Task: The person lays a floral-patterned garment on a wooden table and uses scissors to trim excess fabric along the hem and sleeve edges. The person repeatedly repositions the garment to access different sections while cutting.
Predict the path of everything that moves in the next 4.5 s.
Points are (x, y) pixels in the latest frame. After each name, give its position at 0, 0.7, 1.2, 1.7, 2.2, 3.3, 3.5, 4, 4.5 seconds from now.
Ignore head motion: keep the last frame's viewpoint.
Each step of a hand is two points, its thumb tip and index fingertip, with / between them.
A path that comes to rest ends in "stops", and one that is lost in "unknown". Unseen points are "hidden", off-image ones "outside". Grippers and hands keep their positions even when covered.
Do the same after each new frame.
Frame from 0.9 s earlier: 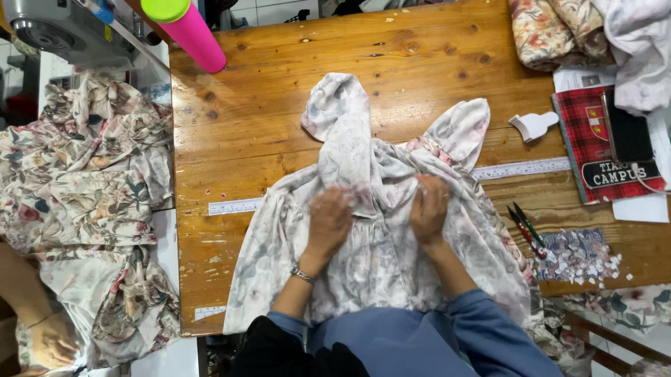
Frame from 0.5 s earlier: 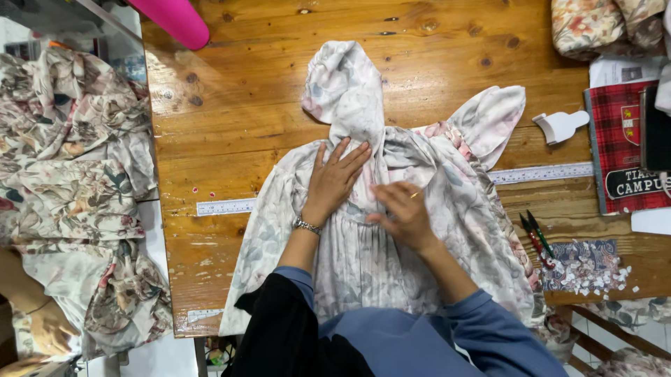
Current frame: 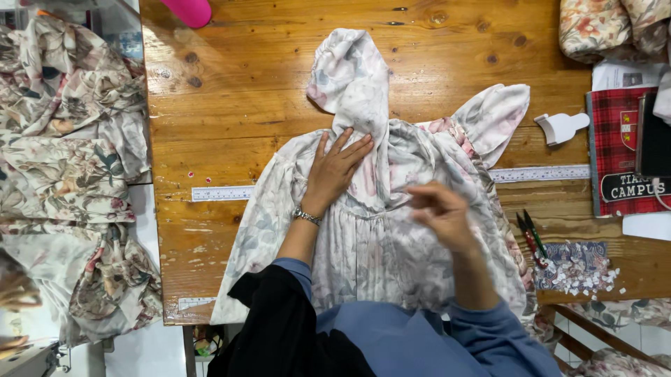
pale floral garment: (377, 215) (392, 231) (393, 241) (373, 240) (372, 231) (405, 231) (407, 233) (405, 253) (397, 239)
left hand: (359, 162)/(371, 144) (371, 106)/(390, 110) (199, 319)/(241, 296) (246, 248)/(229, 233) (336, 227)/(338, 219) (385, 179)/(390, 174) (393, 197)/(401, 184) (391, 192)/(393, 186) (403, 237)/(405, 207)
right hand: (413, 215)/(410, 194) (457, 176)/(461, 158) (476, 163)/(473, 148) (395, 187)/(394, 168) (575, 191)/(627, 176) (412, 216)/(411, 214) (433, 222)/(431, 216) (453, 229)/(452, 220) (505, 274)/(524, 256)

